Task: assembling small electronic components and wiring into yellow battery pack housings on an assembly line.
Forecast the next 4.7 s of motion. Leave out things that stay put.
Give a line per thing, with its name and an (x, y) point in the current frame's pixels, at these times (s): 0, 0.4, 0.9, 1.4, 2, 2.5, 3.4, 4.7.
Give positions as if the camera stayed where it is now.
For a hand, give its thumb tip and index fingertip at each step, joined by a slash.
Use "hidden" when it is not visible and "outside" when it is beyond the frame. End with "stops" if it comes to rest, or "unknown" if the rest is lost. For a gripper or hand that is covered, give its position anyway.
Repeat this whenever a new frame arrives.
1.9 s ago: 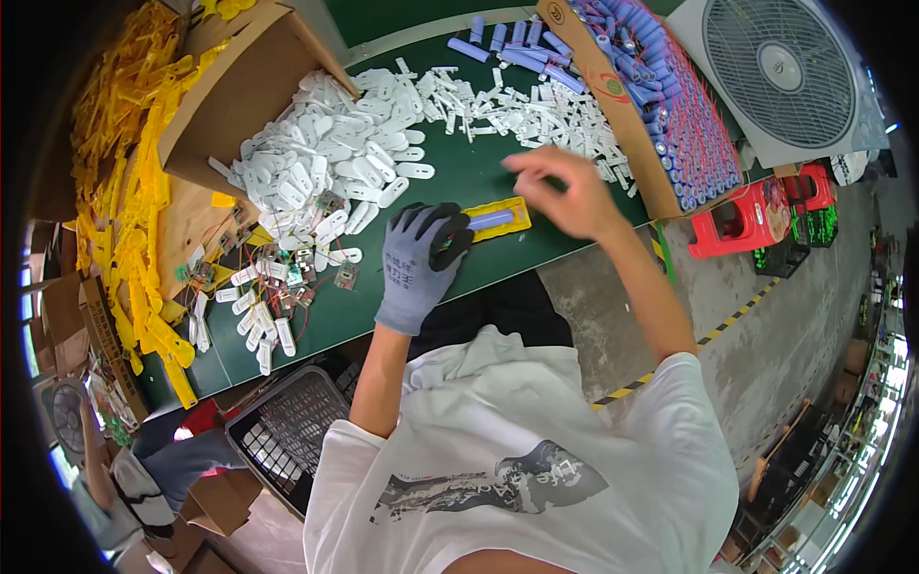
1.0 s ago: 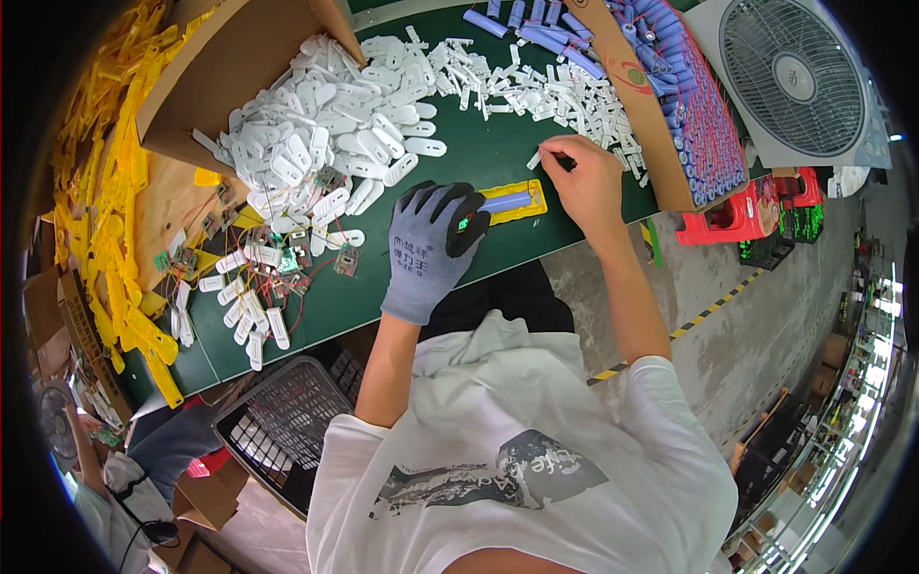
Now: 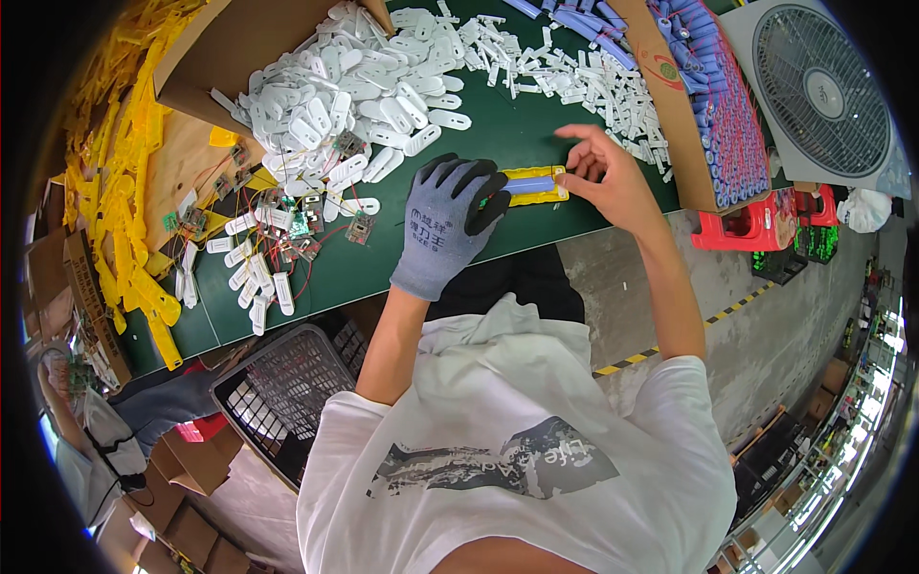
yellow housing with battery and circuit board: (505, 188) (479, 194) (437, 206) (440, 196) (446, 187) (451, 192) (459, 192) (447, 176)
small white plastic strip: (560, 181) (545, 222) hidden hidden hidden hidden hidden hidden
white oval plastic cover: hidden hidden hidden (463, 110) (503, 126) (490, 177) (489, 177) hidden
left hand: (499, 203)/(499, 181) (469, 268)/(433, 218) (465, 203)/(420, 161) (438, 188)/(422, 160) (456, 165)/(446, 143) (461, 167)/(455, 146) (465, 166)/(459, 147) (454, 176)/(447, 152)
right hand: (560, 180)/(553, 155) (547, 205)/(544, 199) (497, 208)/(489, 179) (471, 125)/(478, 109) (506, 135)/(508, 125) (495, 158)/(490, 166) (481, 170)/(487, 164) (476, 192)/(470, 147)

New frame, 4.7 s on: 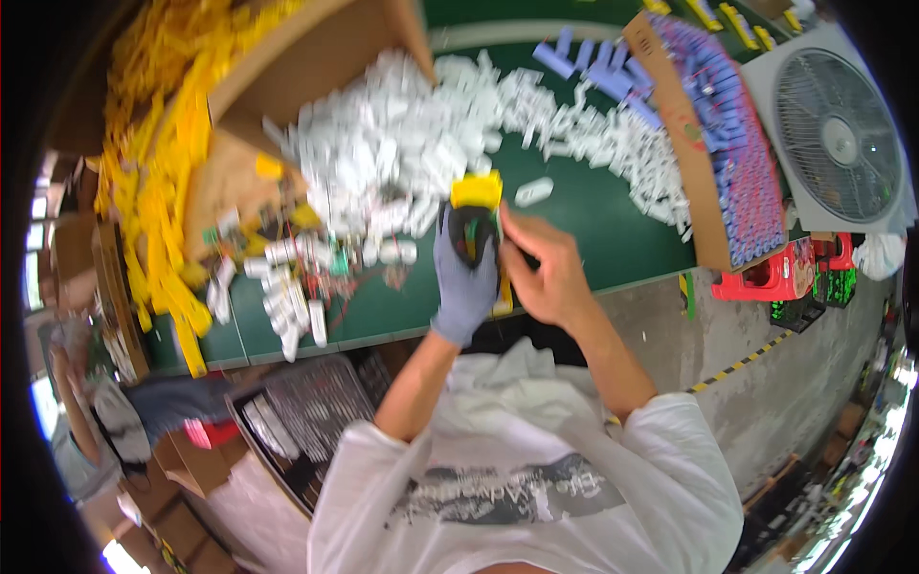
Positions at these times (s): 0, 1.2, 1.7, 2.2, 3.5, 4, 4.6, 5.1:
yellow housing with battery and circuit board: (482, 237) hidden outside outside hidden hidden hidden hidden
yellow plastic housing: hidden hidden hidden (157, 233) (398, 369) (429, 312) (481, 262) (403, 210)
green circuit board with wires: hidden hidden hidden hidden (572, 252) (511, 321) (547, 346) (538, 340)
left hand: (486, 232)/(481, 209) (591, 5)/outside (280, 145)/(266, 150) (114, 258)/(119, 235) (423, 379)/(402, 350) (456, 298)/(439, 266) (484, 252)/(487, 223) (390, 198)/(409, 167)
right hand: (506, 248)/(503, 206) (552, 251)/(553, 244) (551, 246)/(552, 238) (515, 231)/(513, 215) (528, 310)/(515, 292) (509, 289)/(510, 257) (545, 319)/(517, 282) (539, 350)/(549, 325)

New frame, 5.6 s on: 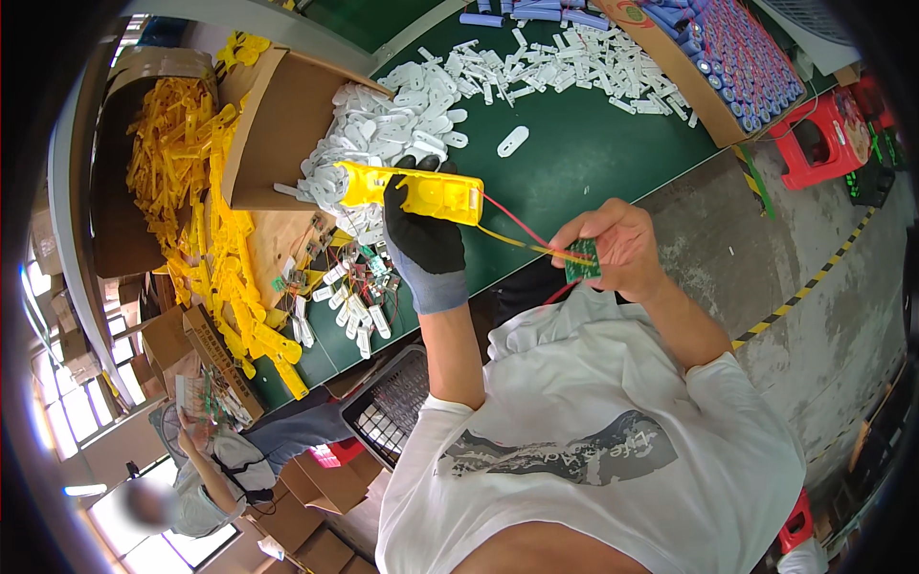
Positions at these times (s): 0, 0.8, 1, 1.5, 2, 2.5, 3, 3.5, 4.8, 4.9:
yellow plastic housing: (409, 191) (446, 197) (475, 205) (487, 205) (500, 208) (508, 204) (503, 206) (498, 207) (516, 209) (524, 206)
green circuit board with wires: (582, 260) (534, 213) (512, 185) (499, 183) (517, 189) (500, 186) (495, 187) (486, 189) hidden hidden
left hand: (392, 187)/(404, 162) (459, 196)/(427, 158) (487, 191)/(447, 152) (502, 210)/(499, 194) (488, 197)/(485, 173) (482, 198)/(483, 171) (490, 197)/(482, 169) (482, 199)/(468, 171) (534, 231)/(517, 191) (536, 228)/(530, 191)
right hand: (588, 282)/(585, 237) (554, 198)/(527, 195) (516, 170)/(517, 192) (509, 168)/(517, 169) (518, 176)/(524, 178) (502, 177)/(505, 177) (514, 184)/(501, 173) (504, 187)/(511, 186) (560, 214)/(546, 185) (565, 213)/(549, 185)

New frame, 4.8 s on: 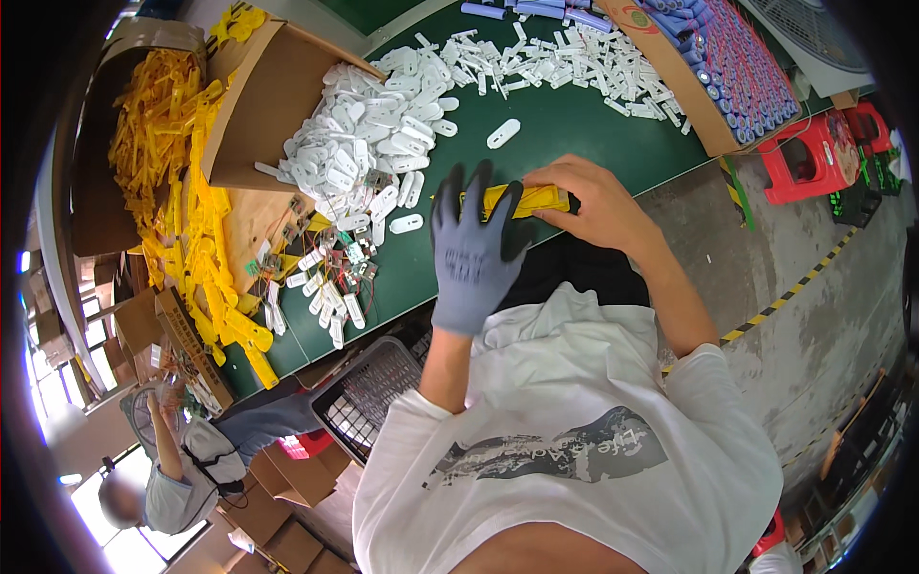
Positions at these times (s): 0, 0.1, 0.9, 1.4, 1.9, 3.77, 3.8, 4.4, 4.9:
small white plastic strip: hidden hidden (615, 107) (580, 143) (564, 185) (555, 172) (555, 172) hidden hidden
purple cylindrical battery: hidden hidden hidden hidden hidden (517, 19) (506, 27) (523, 186) (525, 188)
left hand: (516, 226)/(503, 185) (518, 223)/(516, 186) (497, 217)/(494, 202) (498, 211)/(496, 198) (506, 213)/(503, 197) (501, 210)/(494, 200) (501, 210)/(494, 200) (501, 216)/(493, 202) (466, 211)/(447, 177)
right hand: (544, 210)/(532, 181) (549, 210)/(535, 181) (627, 119)/(632, 112) (592, 151)/(590, 142) (580, 189)/(574, 179) (521, 25)/(524, 11) (524, 38)/(525, 23) (541, 191)/(524, 182) (537, 202)/(513, 188)

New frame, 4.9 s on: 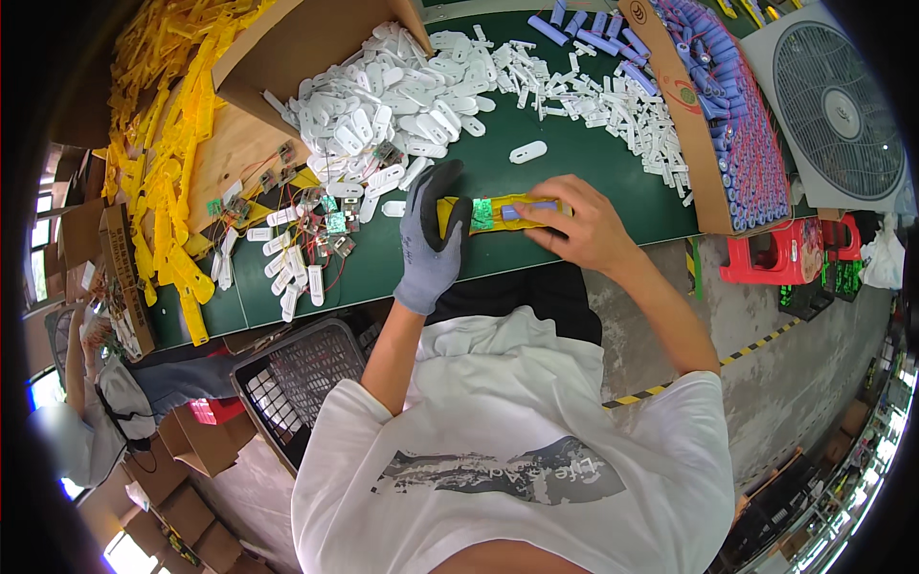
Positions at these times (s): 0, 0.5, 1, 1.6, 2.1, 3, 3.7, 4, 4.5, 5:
white oval plastic cover: (528, 152) (528, 152) (534, 160) (510, 198) (504, 200) (498, 192) hidden hidden hidden hidden
yellow plastic housing: (501, 214) (457, 237) (459, 218) (476, 209) (481, 211) (483, 213) (510, 130) outside outside outside
green circuit board with wires: (482, 214) (437, 224) (451, 191) (473, 180) (477, 185) (478, 192) (512, 94) hidden hidden hidden
purple cylindrical battery: (528, 211) (484, 259) (460, 255) (472, 244) hidden hidden (531, 153) (526, 89) (515, 2) outside
left hand: (464, 216)/(458, 177) (493, 275)/(421, 224) (464, 205)/(448, 167) (477, 185)/(475, 168) (481, 194)/(479, 174) (486, 198)/(482, 179) (515, 89)/(499, 58) outside outside (211, 134)/(200, 127)
right hand: (533, 227)/(519, 208) (493, 283)/(493, 246) (530, 166)/(533, 146) (503, 183)/(508, 171) (498, 198)/(499, 178) (497, 210)/(496, 177) (550, 171)/(571, 123) (577, 223)/(582, 201) (580, 219)/(579, 210) (573, 212)/(571, 203)

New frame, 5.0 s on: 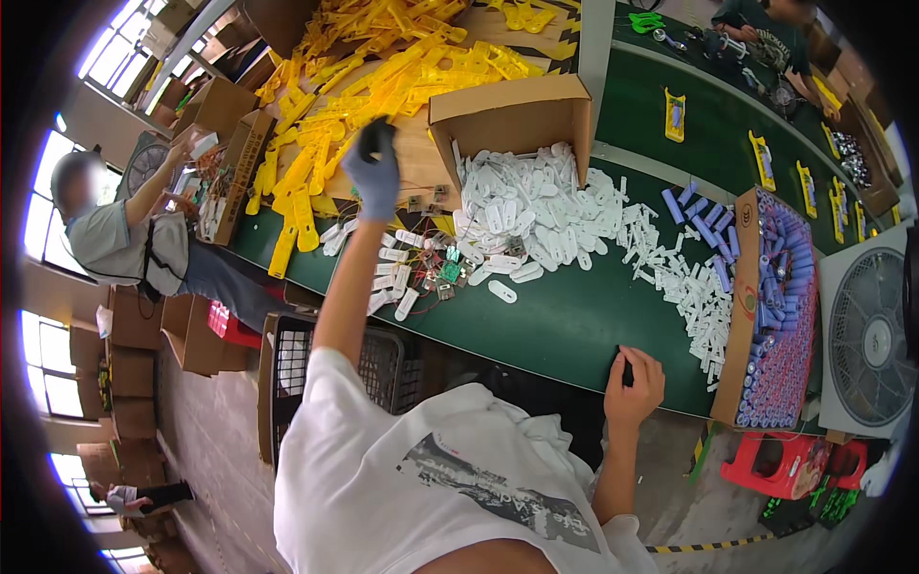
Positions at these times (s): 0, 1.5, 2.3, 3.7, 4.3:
yellow plastic housing: hidden (444, 289) (493, 280) (512, 274) (532, 295)
circuit board with wires and white cover: hidden hidden (624, 350) (568, 322) (577, 340)
left hand: (403, 137)/(397, 125) (455, 310)/(475, 299) (506, 297)/(514, 279) (535, 288)/(529, 268) (555, 305)/(559, 282)
right hand: (624, 359)/(626, 352) (528, 260)/(540, 249) (627, 366)/(636, 345) (575, 340)/(578, 332) (584, 321)/(594, 319)

